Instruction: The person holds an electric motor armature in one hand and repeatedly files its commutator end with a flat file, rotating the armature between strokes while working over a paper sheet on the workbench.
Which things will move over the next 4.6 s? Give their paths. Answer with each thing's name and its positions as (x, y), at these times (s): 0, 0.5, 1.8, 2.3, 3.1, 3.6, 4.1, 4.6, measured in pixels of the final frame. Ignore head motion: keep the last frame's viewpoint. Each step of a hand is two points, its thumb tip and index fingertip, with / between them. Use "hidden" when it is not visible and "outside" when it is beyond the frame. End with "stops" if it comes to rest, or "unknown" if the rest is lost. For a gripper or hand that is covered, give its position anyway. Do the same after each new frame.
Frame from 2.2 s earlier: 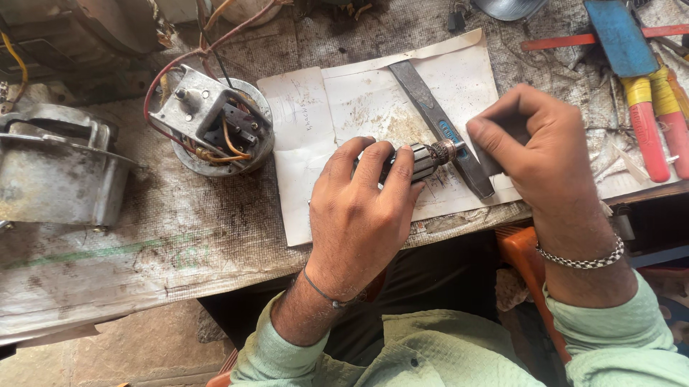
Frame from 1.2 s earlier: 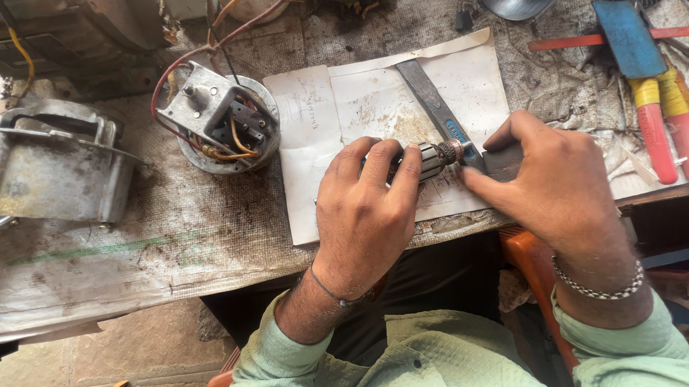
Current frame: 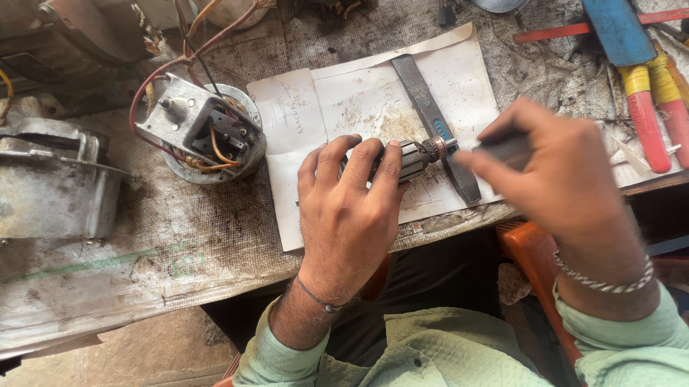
dark piece of sandpaper: (504, 153) (479, 144) (485, 144) (478, 148) (477, 148) (475, 150) (475, 145) (481, 146)
left hand: (401, 186)/(393, 144) (396, 181)/(392, 144) (405, 187)/(398, 146) (401, 185)/(396, 147) (394, 178)/(395, 142) (408, 180)/(393, 138) (387, 176)/(386, 136) (383, 179)/(389, 141)
right hand: (466, 160)/(488, 141) (456, 137)/(463, 126) (463, 126)/(468, 125) (451, 136)/(456, 133) (450, 140)/(458, 136) (448, 139)/(456, 135) (449, 134)/(455, 133) (454, 138)/(460, 138)

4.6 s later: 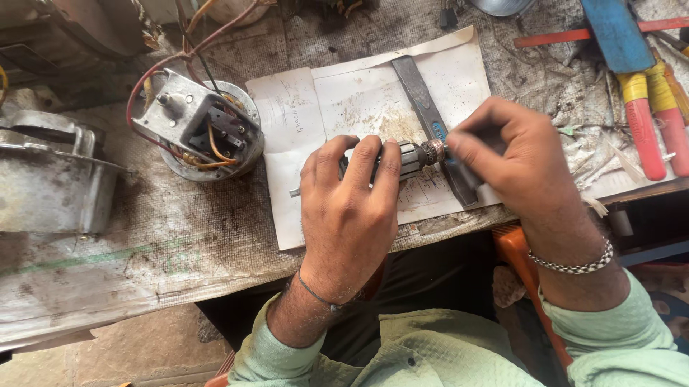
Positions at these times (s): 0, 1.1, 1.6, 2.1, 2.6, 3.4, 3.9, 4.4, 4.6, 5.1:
left hand: (381, 180)/(388, 142) (395, 186)/(394, 146) (396, 184)/(394, 146) (392, 185)/(395, 148) (402, 189)/(397, 152) (400, 185)/(396, 147) (403, 184)/(395, 144) (406, 183)/(395, 142) (406, 183)/(392, 140) (396, 186)/(396, 149)

